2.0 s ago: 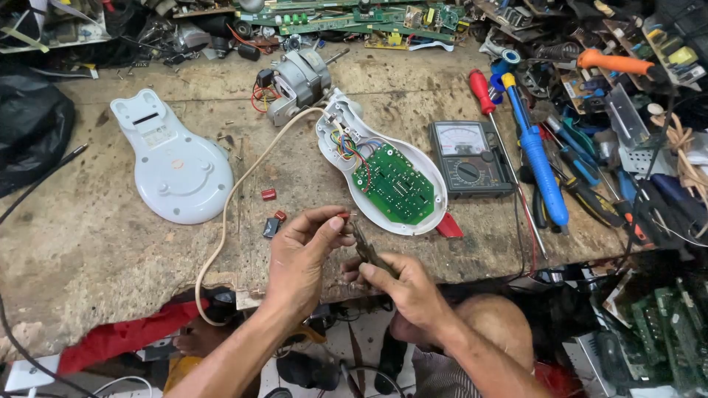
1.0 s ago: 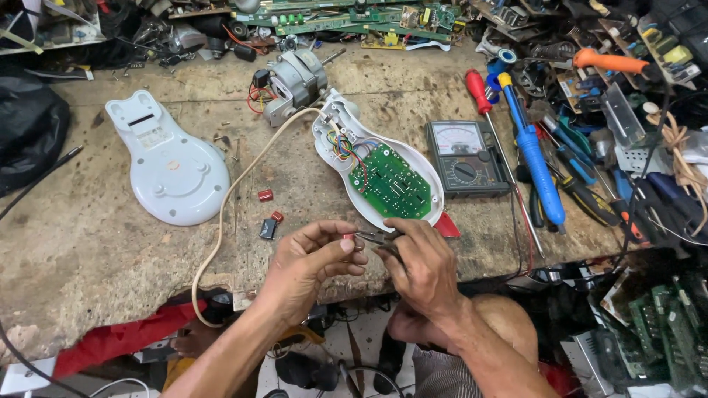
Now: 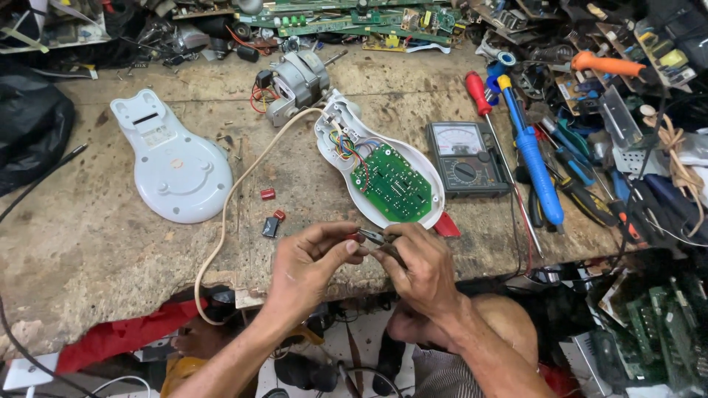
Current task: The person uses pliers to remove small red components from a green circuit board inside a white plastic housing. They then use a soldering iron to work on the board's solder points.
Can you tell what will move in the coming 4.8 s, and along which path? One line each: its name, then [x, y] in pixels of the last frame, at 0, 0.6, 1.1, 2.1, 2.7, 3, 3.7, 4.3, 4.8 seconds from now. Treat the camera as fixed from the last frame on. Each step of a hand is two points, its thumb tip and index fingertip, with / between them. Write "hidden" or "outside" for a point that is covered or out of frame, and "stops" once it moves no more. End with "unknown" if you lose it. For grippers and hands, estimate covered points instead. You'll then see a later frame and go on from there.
small red capacitor: [354, 238] [343, 221] [345, 210] [354, 192] stops
dark-handled pliers: [383, 243] [466, 216] [432, 195] [402, 212] stops
white plastic housing with green circuit board: [382, 170] [382, 170] [361, 183] [343, 194] stops
left hand: [355, 247]/[354, 225] [347, 228]/[345, 206] [347, 219]/[341, 197] [356, 201]/[355, 186] [355, 199]/[355, 187] [355, 198]/[355, 186] [356, 200]/[356, 188] stops
right hand: [374, 250]/[394, 257] [451, 212]/[452, 229] [406, 219]/[423, 231] [375, 243]/[390, 247] stops

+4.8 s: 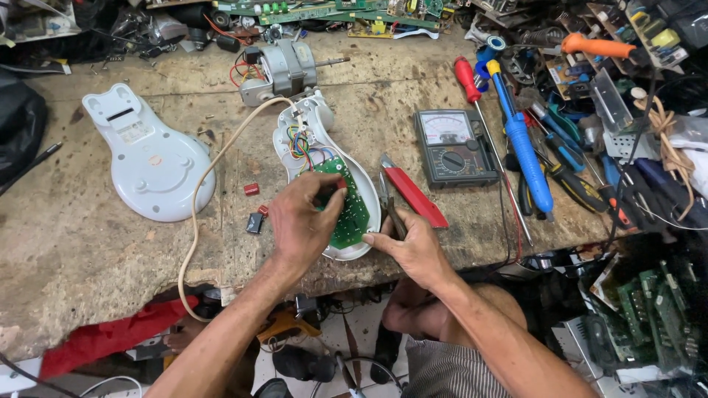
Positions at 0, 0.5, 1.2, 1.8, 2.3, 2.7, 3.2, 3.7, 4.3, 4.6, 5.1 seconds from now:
small red capacitor: [341, 184] [339, 184] [344, 224] [349, 238] [351, 243] [349, 242] [340, 231] [345, 234] [317, 195] [323, 182] [327, 182]
dark-handled pliers: [391, 207] [390, 207] [385, 223] [384, 234] [386, 241] [383, 241] [380, 237] [382, 240] [395, 206] [394, 195] [395, 197]
white plastic housing with green circuit board: [330, 184] [329, 183] [314, 182] stops
left hand: [341, 193]/[339, 184] [339, 193]/[339, 182] [347, 235]/[346, 210] [351, 249]/[356, 225] [353, 253]/[361, 234] [351, 253]/[358, 231] [345, 243]/[344, 224] [347, 246]/[347, 227] [321, 203]/[322, 183] [325, 190]/[325, 175] [328, 189]/[331, 174]
right hand: [365, 239]/[380, 238] [364, 239]/[379, 239] [375, 233]/[393, 238] [371, 243]/[395, 248] [371, 252]/[396, 246] [373, 257]/[383, 252] [371, 247]/[376, 225] [376, 237]/[396, 240] [370, 220]/[375, 215] [358, 215]/[367, 216] [362, 218]/[373, 221]

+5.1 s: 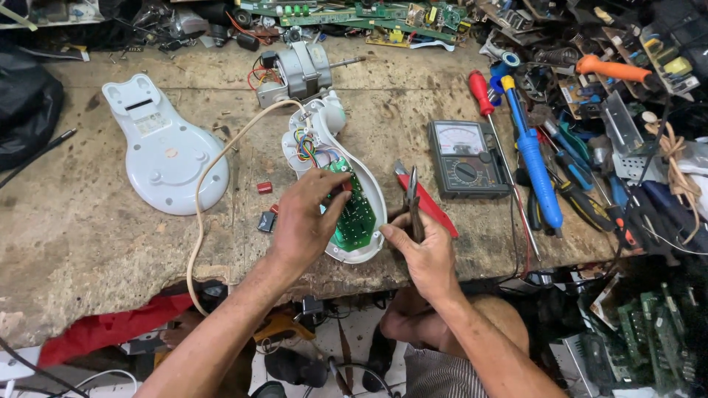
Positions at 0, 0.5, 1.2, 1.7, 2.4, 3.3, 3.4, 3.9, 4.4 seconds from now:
small red capacitor: [346, 186] [345, 190] [353, 227] [356, 234] [360, 239] [362, 242] [361, 241] [367, 245] [373, 250]
dark-handled pliers: [414, 205] [411, 208] [396, 235] [401, 240] [404, 244] [403, 245] [403, 245] [413, 255] [403, 237]
left hand: [347, 193]/[351, 178] [347, 201]/[348, 181] [360, 240]/[349, 224] [364, 246]/[354, 232] [367, 251]/[358, 236] [368, 254]/[359, 239] [367, 255]/[358, 238] [374, 257]/[369, 237] [376, 261]/[380, 237]
right hand: [380, 224]/[390, 227] [381, 229]/[389, 236] [386, 246]/[402, 227] [390, 246]/[410, 235] [393, 255]/[417, 247] [393, 255]/[411, 240] [394, 255]/[413, 241] [396, 266]/[417, 257] [393, 254]/[399, 237]

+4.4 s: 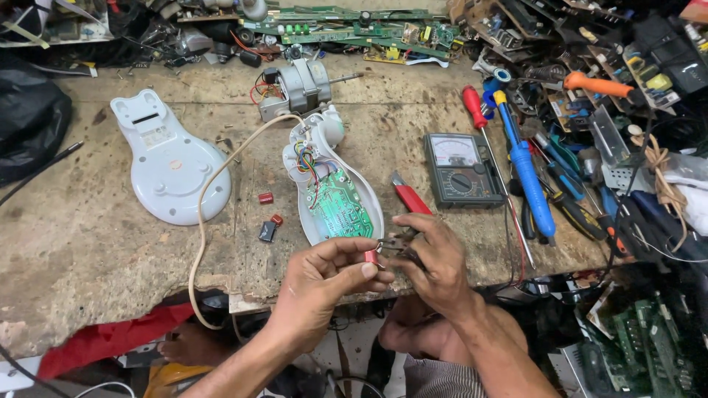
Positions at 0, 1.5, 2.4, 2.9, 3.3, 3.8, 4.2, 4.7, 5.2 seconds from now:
small red capacitor: [371, 258] [346, 224] [345, 197] [344, 195] [344, 195] [344, 194] [346, 195] [345, 197] [348, 222]
dark-handled pliers: [399, 245] [412, 225] [403, 218] stops
left hand: [374, 268]/[378, 245] [351, 236]/[346, 214] [345, 203]/[346, 186] [344, 203]/[345, 186] [345, 204]/[346, 187] [345, 202]/[345, 187] [345, 202]/[346, 187] [347, 204]/[349, 191] [354, 228]/[345, 222]
right hand: [390, 261]/[396, 245] [394, 234]/[395, 231] [378, 234]/[382, 235] [378, 236]/[382, 235] [377, 235]/[381, 235] [379, 236]/[381, 237] [382, 236]/[384, 237] [380, 237]/[384, 238] [377, 241]/[384, 234]

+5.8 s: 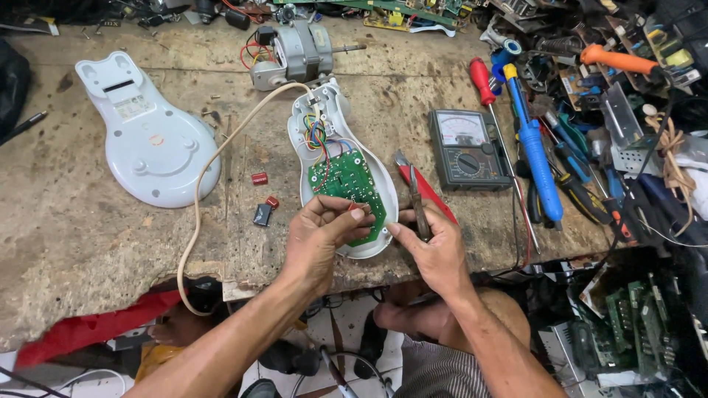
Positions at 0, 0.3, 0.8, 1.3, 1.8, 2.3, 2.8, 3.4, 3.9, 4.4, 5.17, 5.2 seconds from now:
small red capacitor: [355, 207] [351, 207] [356, 224] [361, 232] [367, 238] [371, 244] [370, 247] [353, 217] [343, 181] [347, 175] [353, 175] [353, 175]
dark-handled pliers: [417, 202] [419, 211] [399, 230] [406, 236] [411, 242] [412, 250] [410, 250] [424, 211] [420, 189] stops
left hand: [364, 211]/[352, 205] [359, 212]/[355, 199] [365, 236]/[364, 216] [370, 244]/[371, 225] [376, 250]/[378, 232] [378, 256]/[384, 236] [379, 258]/[386, 238] [359, 226]/[354, 203] [347, 189]/[345, 174] [351, 183]/[352, 167] stops
right hand: [390, 229]/[394, 222] [395, 225]/[399, 221] [395, 240]/[401, 216] [403, 240]/[403, 214] [407, 249]/[423, 241] [402, 265]/[423, 248] [409, 259]/[413, 237] [403, 221]/[402, 216] [382, 214]/[391, 214] [380, 213]/[391, 212] [383, 221]/[396, 216] [383, 221]/[396, 217]

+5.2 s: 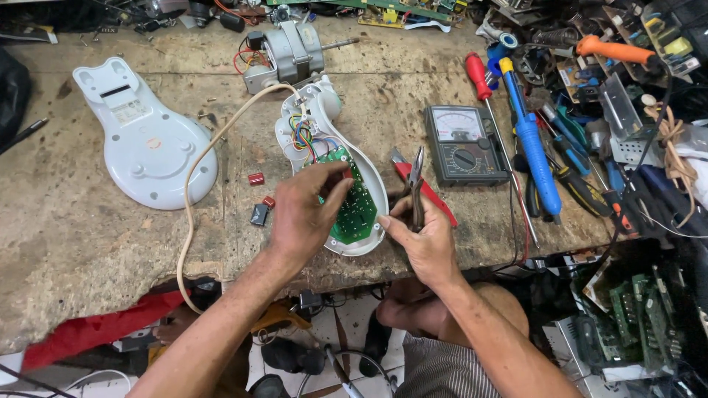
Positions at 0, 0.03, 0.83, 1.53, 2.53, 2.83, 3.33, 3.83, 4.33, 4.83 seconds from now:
small red capacitor: [347, 174] [347, 174] [347, 175] [347, 175] [346, 175] [348, 175] [343, 175] [341, 172] [369, 204] [366, 211]
dark-handled pliers: [415, 186] [415, 186] [414, 188] [414, 188] [415, 190] [421, 188] [414, 171] stops
red utility knife: [426, 191] [426, 191] [426, 191] [426, 191] [426, 191] [426, 191] [422, 160] [437, 181] stops
left hand: [349, 180]/[349, 164] [349, 180]/[349, 164] [352, 184]/[350, 168] [353, 182]/[350, 169] [349, 185]/[350, 167] [348, 188]/[345, 165] [346, 183]/[344, 164] [344, 183]/[343, 167] [359, 211]/[369, 208] [370, 221]/[365, 203]
right hand: [379, 218]/[391, 213] [379, 219]/[391, 214] [380, 219]/[393, 214] [381, 219]/[393, 215] [380, 220]/[392, 214] [388, 205]/[397, 208] [414, 200]/[423, 185] [377, 188]/[369, 171] [376, 207]/[374, 194] [377, 212]/[383, 200]

